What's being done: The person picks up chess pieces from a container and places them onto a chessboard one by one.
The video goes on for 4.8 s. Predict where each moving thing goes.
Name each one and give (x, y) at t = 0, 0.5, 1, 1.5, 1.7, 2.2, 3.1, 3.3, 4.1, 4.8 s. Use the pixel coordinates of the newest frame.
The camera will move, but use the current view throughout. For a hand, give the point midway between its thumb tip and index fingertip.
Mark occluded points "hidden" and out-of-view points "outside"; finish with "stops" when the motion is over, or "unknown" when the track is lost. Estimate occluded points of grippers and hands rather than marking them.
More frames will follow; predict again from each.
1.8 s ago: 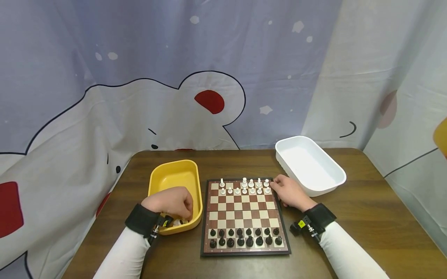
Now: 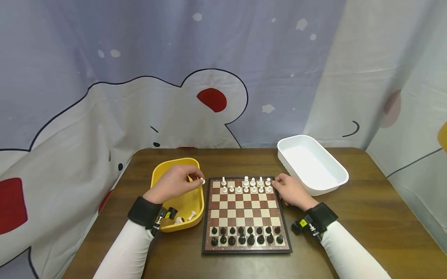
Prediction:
white chess pawn: (203, 181) (213, 182) (215, 186) (216, 190) stops
left hand: (201, 181) (211, 181) (215, 184) (216, 187) (216, 187) (213, 182) (198, 187) (196, 194) (196, 212) (195, 214)

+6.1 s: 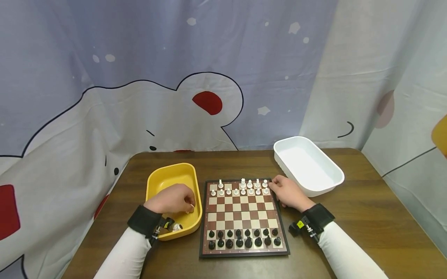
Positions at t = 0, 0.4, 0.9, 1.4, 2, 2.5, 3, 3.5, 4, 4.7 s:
white chess rook: (191, 205) (191, 197) (191, 184) (194, 180) (197, 179) (203, 177) (209, 178) (213, 184) stops
left hand: (192, 208) (192, 198) (192, 185) (193, 180) (198, 179) (202, 176) (207, 178) (211, 182) stops

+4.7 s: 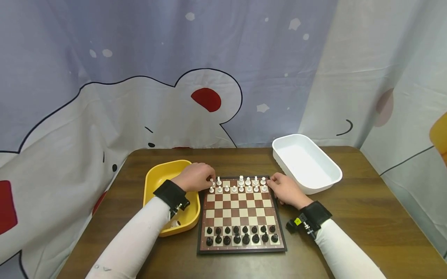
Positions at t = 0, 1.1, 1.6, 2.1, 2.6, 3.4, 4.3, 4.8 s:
left hand: (210, 181) (194, 169) (185, 181) (186, 192) (185, 204) (182, 216) (177, 222) (178, 217)

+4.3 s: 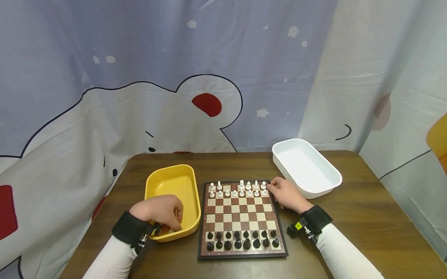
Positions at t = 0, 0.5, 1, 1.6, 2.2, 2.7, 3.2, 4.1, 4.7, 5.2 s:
white chess bishop: (175, 228) (174, 228) (178, 216) (182, 204) (185, 193) (184, 190) (186, 186) (196, 182) (211, 179) (221, 181)
left hand: (178, 226) (179, 221) (180, 212) (182, 204) (186, 194) (187, 190) (188, 186) (195, 181) (211, 178) (219, 179)

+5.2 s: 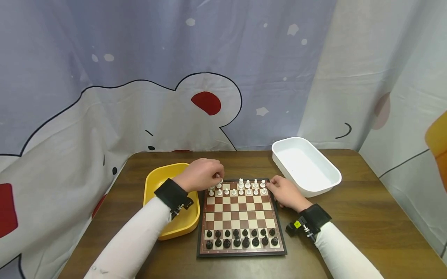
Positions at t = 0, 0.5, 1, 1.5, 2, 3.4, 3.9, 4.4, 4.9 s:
white chess bishop: (221, 180) (227, 184) stops
left hand: (219, 178) (224, 181) (225, 183) (226, 184) (225, 180) (181, 191) (174, 208) (170, 213) (171, 215)

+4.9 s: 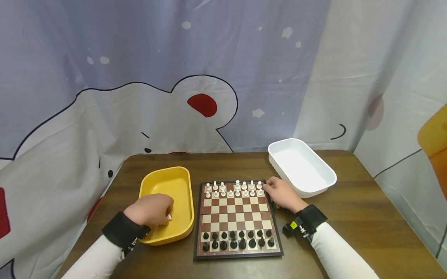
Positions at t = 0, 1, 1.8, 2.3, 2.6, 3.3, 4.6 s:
tall white chess queen: (168, 217) (170, 208) (180, 186) (191, 175) (198, 173) (214, 171) (229, 182)
left hand: (168, 217) (168, 209) (179, 186) (191, 176) (198, 174) (215, 172) (227, 180)

